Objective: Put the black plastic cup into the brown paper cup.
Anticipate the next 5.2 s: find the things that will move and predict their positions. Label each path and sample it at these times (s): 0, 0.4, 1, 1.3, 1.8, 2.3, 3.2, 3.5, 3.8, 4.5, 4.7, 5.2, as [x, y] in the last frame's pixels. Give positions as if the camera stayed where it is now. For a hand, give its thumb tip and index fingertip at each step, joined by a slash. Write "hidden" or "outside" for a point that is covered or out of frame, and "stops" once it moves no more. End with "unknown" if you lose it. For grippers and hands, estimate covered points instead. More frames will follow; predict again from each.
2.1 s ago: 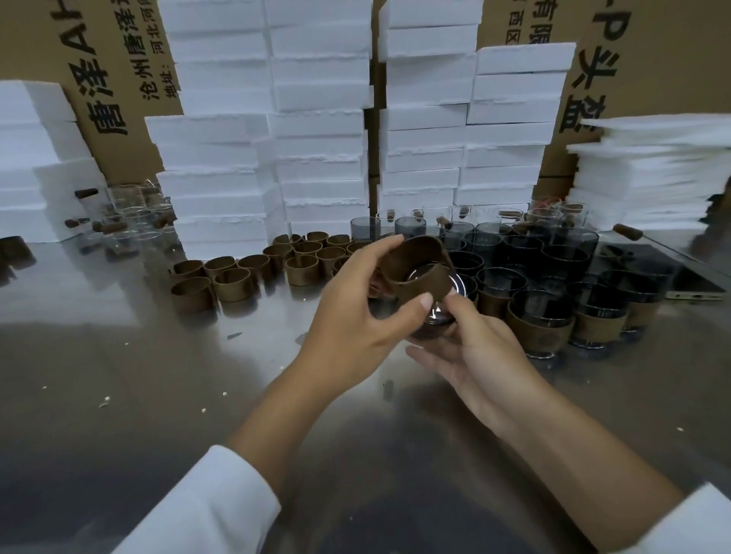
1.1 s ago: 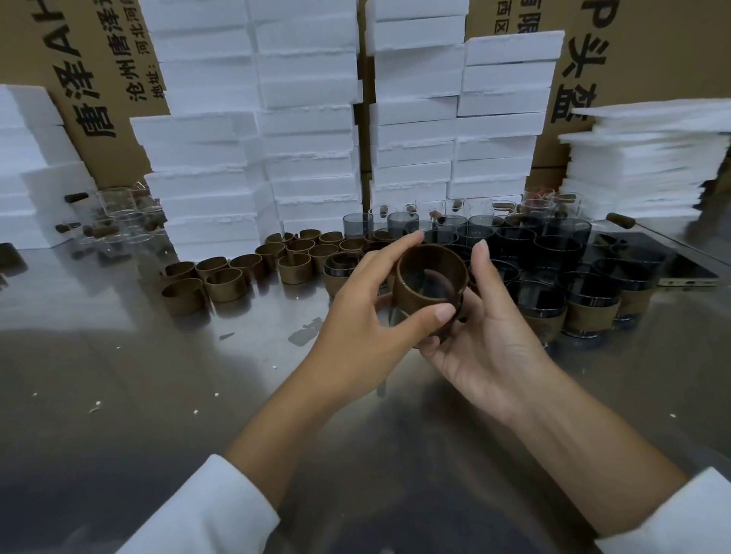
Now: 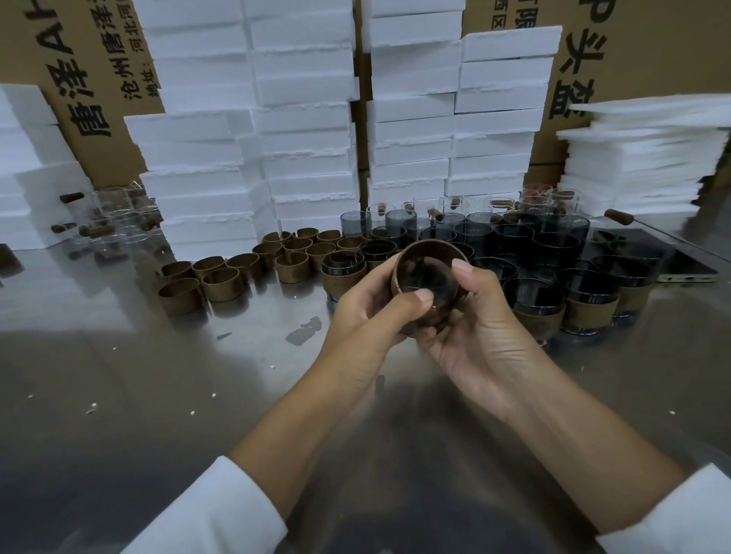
dark translucent cup: [428, 297] [424, 299] [421, 301] [423, 298] [414, 291] [415, 296] [422, 289] [427, 297] [415, 316] [403, 312] [398, 318] [374, 302]
brown paper cup sleeve: [431, 276] [429, 280] [425, 282] [426, 283] [415, 285] [417, 294] [421, 294] [416, 294] [409, 310] [403, 319] [397, 324] [375, 310]
left hand: [425, 300]/[431, 263] [409, 287]/[425, 259] [400, 279]/[431, 267] [405, 283]/[428, 263] [404, 290]/[422, 289] [399, 301]/[399, 295] [403, 302]/[410, 283] [426, 328]/[408, 269] [420, 342]/[410, 273] [398, 342]/[389, 287] [391, 343]/[385, 293] [379, 320]/[340, 280]
right hand: [442, 266]/[418, 269] [437, 267]/[415, 273] [449, 272]/[413, 278] [449, 271]/[413, 275] [454, 263]/[403, 275] [446, 272]/[406, 280] [448, 264]/[411, 274] [446, 276]/[412, 280] [436, 270]/[400, 291] [396, 326]/[422, 265] [398, 332]/[421, 274] [400, 326]/[396, 294]

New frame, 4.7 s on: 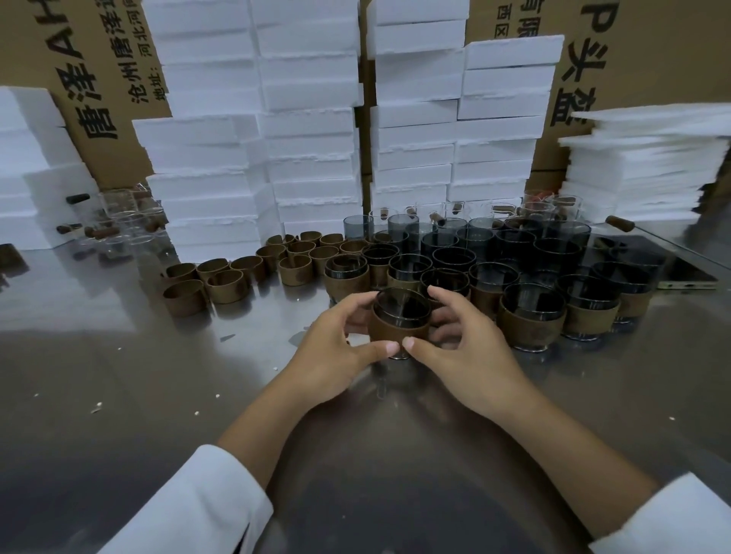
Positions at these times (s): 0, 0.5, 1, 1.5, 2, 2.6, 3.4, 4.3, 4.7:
dark translucent cup: [401, 321] [377, 304] [376, 295] [367, 282] stops
brown paper cup sleeve: [400, 328] [378, 313] [375, 302] [369, 297] stops
dark translucent cup: [557, 257] [557, 257] [557, 257] [557, 257] [557, 257] [556, 254] [543, 255] [396, 300] [408, 304]
left hand: [394, 346]/[388, 297] [381, 323]/[343, 283] [379, 311]/[348, 285] [378, 317]/[383, 322] [365, 339]/[358, 345] [375, 336]/[368, 345] [375, 330]/[368, 339] [379, 305]/[391, 285] [375, 292]/[409, 283]
right hand: [401, 336]/[423, 278] [403, 329]/[399, 298] [401, 334]/[396, 304] [429, 320]/[418, 300] [477, 269]/[468, 258] [561, 249]/[570, 238] [523, 237]/[534, 244] [386, 309]/[406, 263] [379, 326]/[397, 287]

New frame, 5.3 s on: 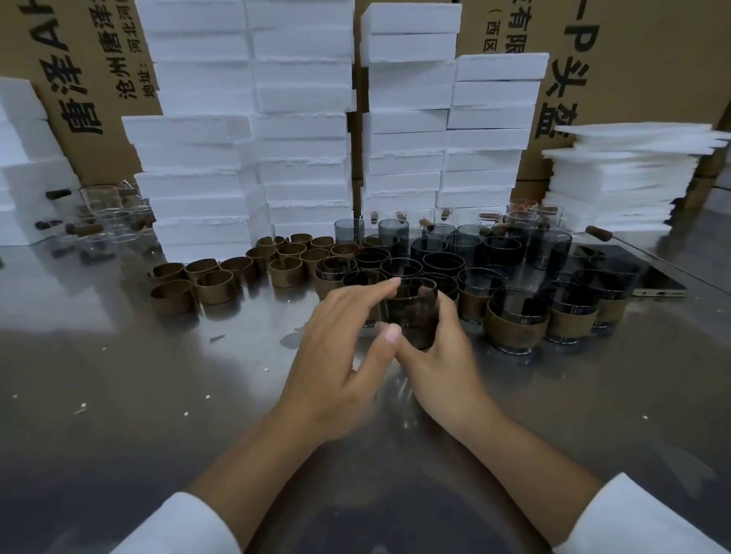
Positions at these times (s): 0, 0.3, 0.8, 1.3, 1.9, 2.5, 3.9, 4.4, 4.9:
dark translucent cup: [409, 312] [410, 308] [408, 310] [421, 309] [420, 309] [416, 317] [419, 310] [397, 313] [391, 307]
left hand: [389, 318]/[398, 275] [377, 310]/[389, 276] [398, 282]/[411, 254] [412, 299]/[431, 282] [399, 297]/[409, 269] [428, 300]/[438, 269] [385, 300]/[396, 267] [418, 327]/[401, 292] [415, 328]/[389, 281]
right hand: [374, 326]/[401, 294] [372, 323]/[413, 274] [367, 332]/[401, 280] [377, 323]/[409, 283] [381, 319]/[418, 278] [376, 332]/[398, 283] [381, 314]/[412, 284] [368, 341]/[398, 281] [433, 300]/[425, 293]

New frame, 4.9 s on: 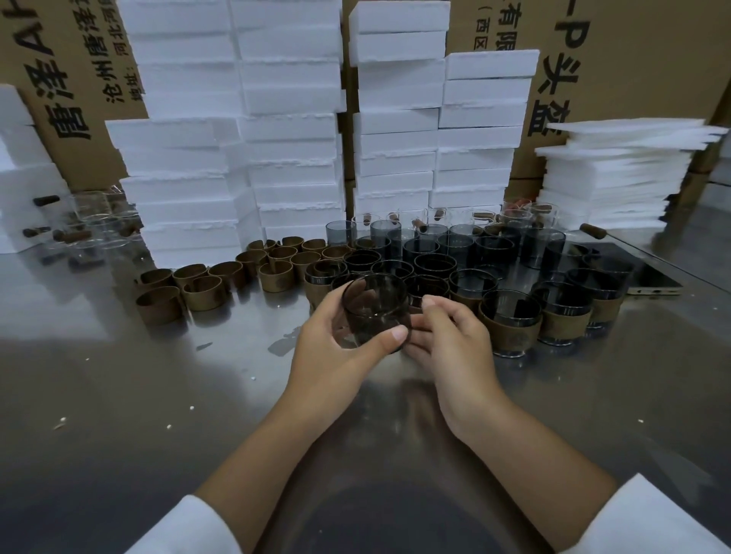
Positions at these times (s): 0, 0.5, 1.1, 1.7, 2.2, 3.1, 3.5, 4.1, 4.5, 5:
left hand: [403, 333]/[377, 285] [414, 341]/[390, 289] [408, 342]/[387, 289] [417, 344]/[397, 292] [409, 340]/[389, 288] [409, 341]/[370, 283] [385, 304]/[398, 305] [363, 286]/[412, 293] [364, 297]/[402, 300] [377, 300]/[405, 296]
right hand: [422, 303]/[415, 296] [413, 305]/[382, 305] [411, 303]/[372, 329] [411, 312]/[394, 305] [415, 301]/[364, 311] [414, 290]/[383, 309] [391, 298]/[364, 301] [402, 287]/[363, 305] [398, 299]/[388, 295] [399, 294]/[376, 291]

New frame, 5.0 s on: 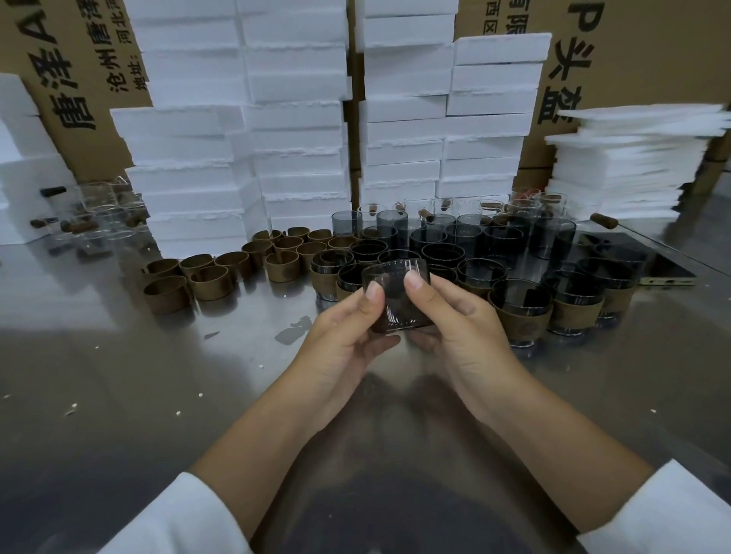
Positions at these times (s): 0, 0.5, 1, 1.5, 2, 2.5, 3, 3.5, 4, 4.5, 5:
dark translucent cup: [397, 296] [400, 291] [402, 298] [402, 289] [396, 306] [394, 294] [397, 304] [402, 301] [384, 291] [414, 280] [416, 272]
left hand: [386, 287]/[413, 284] [380, 286]/[404, 287] [392, 305]/[393, 286] [384, 284]/[408, 287] [398, 301]/[399, 291] [380, 289]/[401, 288] [400, 299]/[401, 286] [414, 323]/[403, 278] [387, 296]/[396, 296] [313, 265]/[322, 266] [286, 276]/[278, 265]
right hand: [409, 281]/[385, 279] [420, 269]/[379, 284] [407, 291]/[407, 269] [428, 264]/[383, 284] [400, 291]/[395, 271] [422, 273]/[390, 276] [409, 285]/[402, 268] [422, 274]/[400, 290] [396, 303]/[398, 274] [419, 282]/[406, 287] [435, 279]/[408, 290]

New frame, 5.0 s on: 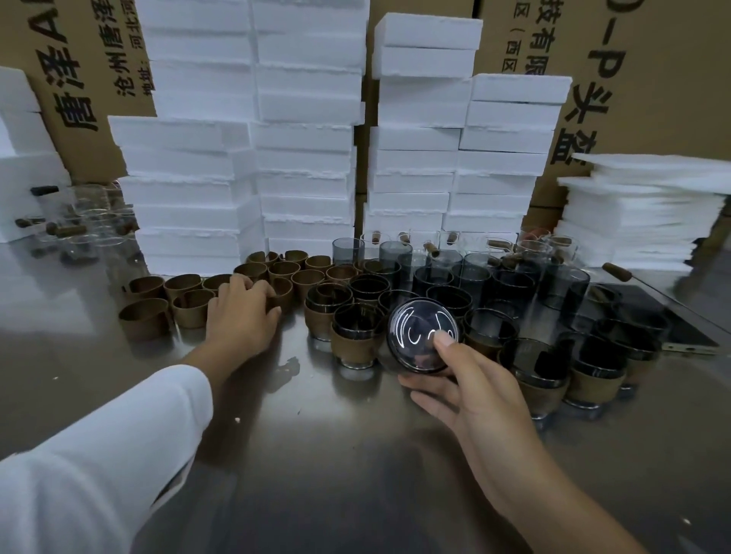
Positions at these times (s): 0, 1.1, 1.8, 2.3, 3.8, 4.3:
dark translucent cup: [423, 335] [422, 343] [416, 366] stops
brown paper cup sleeve: [275, 295] [415, 341] [416, 351] [435, 351] [426, 362] [421, 363]
left hand: [278, 307]/[271, 294] [427, 353]/[412, 288] [462, 379]/[413, 295] [434, 347]/[411, 305] [389, 337]/[430, 349] [395, 363]/[436, 355]
right hand: [446, 349]/[411, 351] [431, 336]/[407, 340] [452, 326]/[399, 317] [439, 338]/[426, 329] [431, 333]/[419, 338] [420, 346]/[415, 320]

